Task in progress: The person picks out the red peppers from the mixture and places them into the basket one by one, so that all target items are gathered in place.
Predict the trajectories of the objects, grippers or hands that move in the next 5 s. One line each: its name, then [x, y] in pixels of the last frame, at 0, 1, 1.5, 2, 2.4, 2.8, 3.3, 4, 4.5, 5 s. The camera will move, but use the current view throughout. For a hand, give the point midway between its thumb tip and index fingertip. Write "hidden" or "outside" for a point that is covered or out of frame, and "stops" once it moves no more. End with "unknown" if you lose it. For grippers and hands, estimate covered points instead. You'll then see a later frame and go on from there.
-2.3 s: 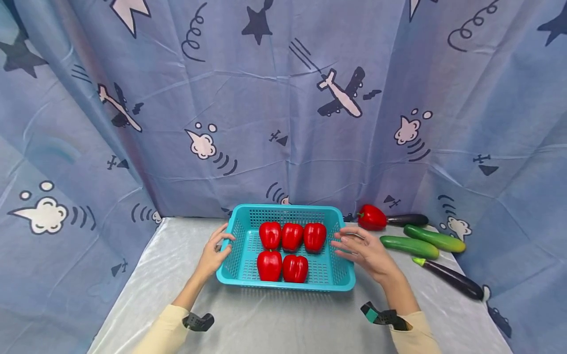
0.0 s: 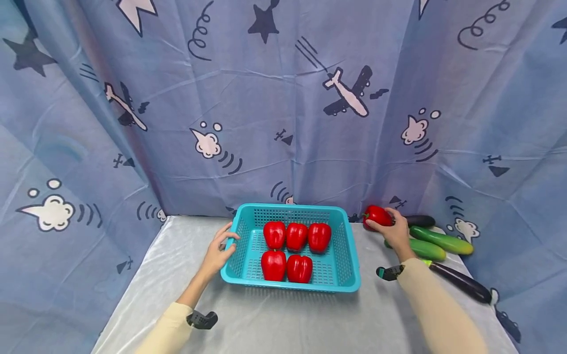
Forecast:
red bell pepper: [378, 218] [376, 216] [379, 215] [382, 218] [383, 219] [383, 223] [385, 231] [374, 238] [367, 234] [355, 236]
right hand: [387, 214] [384, 213] [387, 210] [391, 211] [395, 214] [396, 214] [398, 218] [385, 228] [380, 226] [368, 227]

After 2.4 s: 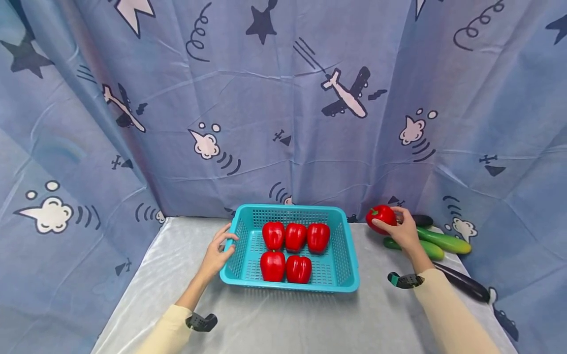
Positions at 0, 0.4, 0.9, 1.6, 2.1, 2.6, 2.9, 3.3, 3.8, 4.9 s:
red bell pepper: [382, 219] [382, 222] [383, 231] [373, 237] [366, 234] [353, 235] [345, 238] [338, 238] [330, 244] [326, 263]
right hand: [393, 214] [394, 213] [396, 218] [384, 228] [378, 226] [367, 227] [359, 227] [351, 228] [341, 234] [335, 253]

